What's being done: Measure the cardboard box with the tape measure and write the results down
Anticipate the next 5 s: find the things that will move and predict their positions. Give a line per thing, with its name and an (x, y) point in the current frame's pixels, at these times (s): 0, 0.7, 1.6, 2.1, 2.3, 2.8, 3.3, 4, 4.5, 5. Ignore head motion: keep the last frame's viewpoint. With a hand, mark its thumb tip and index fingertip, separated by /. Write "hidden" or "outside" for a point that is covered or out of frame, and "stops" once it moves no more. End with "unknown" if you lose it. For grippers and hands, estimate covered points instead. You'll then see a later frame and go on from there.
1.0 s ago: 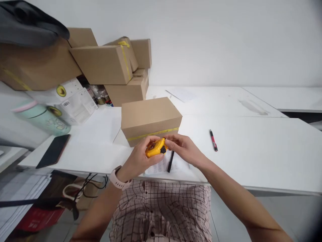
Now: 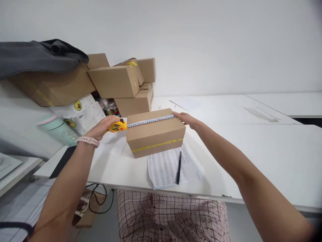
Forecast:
cardboard box with yellow tape: (155, 132) (155, 132) (155, 132) (155, 132) (155, 132) (162, 120) (155, 120) (153, 121) (153, 121) (158, 128)
yellow tape measure: (118, 126) (118, 125) (182, 173) (145, 167) (130, 159) (138, 132) (173, 175) (186, 175) (170, 192) (136, 151)
left hand: (122, 119)/(121, 121) (123, 122)/(122, 120) (174, 158)/(179, 158) (143, 162)/(142, 150) (130, 156)/(125, 148) (141, 129)/(136, 123) (175, 170)/(171, 162) (191, 171)/(182, 163) (169, 190)/(164, 169) (137, 150)/(132, 142)

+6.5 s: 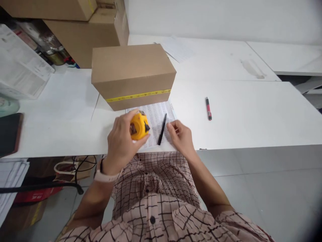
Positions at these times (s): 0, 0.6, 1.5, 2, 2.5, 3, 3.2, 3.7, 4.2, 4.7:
yellow tape measure: (139, 126) (137, 117) stops
black pen: (162, 129) (173, 136) (190, 124) stops
left hand: (146, 134)/(138, 111) (153, 138)/(155, 124) (173, 151)/(173, 136) stops
right hand: (166, 124)/(169, 131) (182, 126)/(175, 124) (177, 121)/(177, 121) (172, 122)/(177, 127) (172, 123)/(177, 127) (173, 122)/(177, 127) stops

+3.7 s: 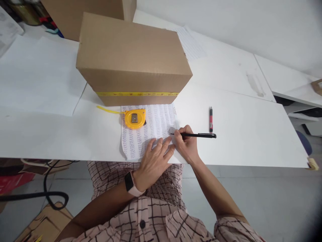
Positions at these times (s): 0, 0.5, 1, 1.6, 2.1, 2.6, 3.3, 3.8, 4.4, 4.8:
yellow tape measure: (135, 118) (135, 118) (135, 118) (135, 118) (135, 118) (147, 124) (4, 2) (32, 22) (19, 20) (150, 152)
black pen: (194, 135) (195, 134) (195, 134) (195, 134) (183, 134) (161, 131) stops
left hand: (171, 162)/(174, 145) (171, 161)/(173, 145) (171, 162)/(173, 145) (171, 162)/(173, 145) (159, 149)/(160, 137) (150, 133)/(147, 116) outside outside/(43, 14) outside (141, 168)/(158, 144)
right hand: (175, 131)/(179, 137) (176, 131)/(181, 136) (177, 131)/(181, 136) (176, 130)/(181, 136) (182, 128)/(176, 123) (175, 118)/(166, 115) (197, 35)/(197, 41) (172, 50)/(171, 55) (176, 48)/(177, 57) outside/(140, 22)

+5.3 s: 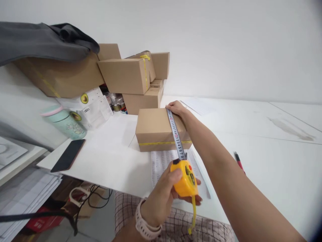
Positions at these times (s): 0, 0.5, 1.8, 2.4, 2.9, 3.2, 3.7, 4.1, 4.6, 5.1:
cardboard box with yellow tape: (163, 130) (163, 130) (169, 120) (168, 120) (168, 124) (166, 135) (165, 130) stops
yellow tape measure: (184, 178) (165, 157) (183, 177) (187, 179) (175, 195) (174, 194) (174, 194) (172, 184) (163, 167) (159, 160)
black pen: (186, 156) (186, 156) (186, 156) (186, 156) (186, 156) (186, 156) (186, 156) (186, 156) (190, 176) (211, 178)
left hand: (180, 169)/(188, 167) (164, 148)/(167, 146) (188, 175)/(183, 164) (195, 180)/(186, 166) (182, 207)/(174, 180) (180, 205)/(174, 181) (180, 209)/(176, 181) (177, 197)/(167, 167) (168, 176)/(162, 159) (188, 204)/(188, 182)
right hand: (168, 109)/(169, 110) (177, 97)/(175, 104) (186, 97)/(183, 107) (178, 100)/(184, 106) (180, 102)/(185, 108) (182, 119)/(186, 118) (195, 111)/(186, 117) (179, 141)/(178, 143) (191, 168)/(189, 162) (217, 180)/(206, 174)

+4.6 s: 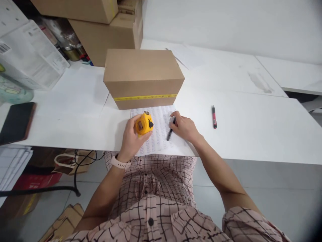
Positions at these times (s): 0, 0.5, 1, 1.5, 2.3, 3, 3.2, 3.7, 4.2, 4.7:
yellow tape measure: (144, 124) (139, 118) stops
black pen: (171, 129) (188, 129) (200, 134) stops
left hand: (150, 132)/(143, 116) (168, 150)/(168, 134) (174, 155)/(180, 141) (174, 155)/(180, 142) stops
right hand: (172, 123)/(171, 118) (193, 129)/(184, 126) (191, 125)/(185, 125) (176, 127)/(185, 135) (176, 128)/(184, 136) (176, 128)/(184, 136) stops

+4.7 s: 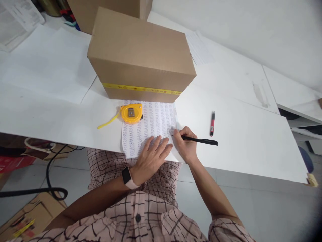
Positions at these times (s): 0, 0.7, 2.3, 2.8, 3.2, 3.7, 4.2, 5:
yellow tape measure: (131, 113) (131, 113) (33, 14) (60, 20) (63, 28) (138, 124) (150, 128) (85, 96)
black pen: (196, 140) (185, 143) (168, 133) stops
left hand: (165, 158)/(171, 145) (165, 158)/(168, 145) outside/(47, 6) outside/(73, 15) (64, 1)/(72, 19) (137, 102)/(147, 108) (156, 111)/(162, 121) (80, 91)/(75, 68)
right hand: (174, 130)/(181, 139) (178, 127)/(177, 130) (186, 37)/(184, 51) (180, 43)/(180, 59) unknown

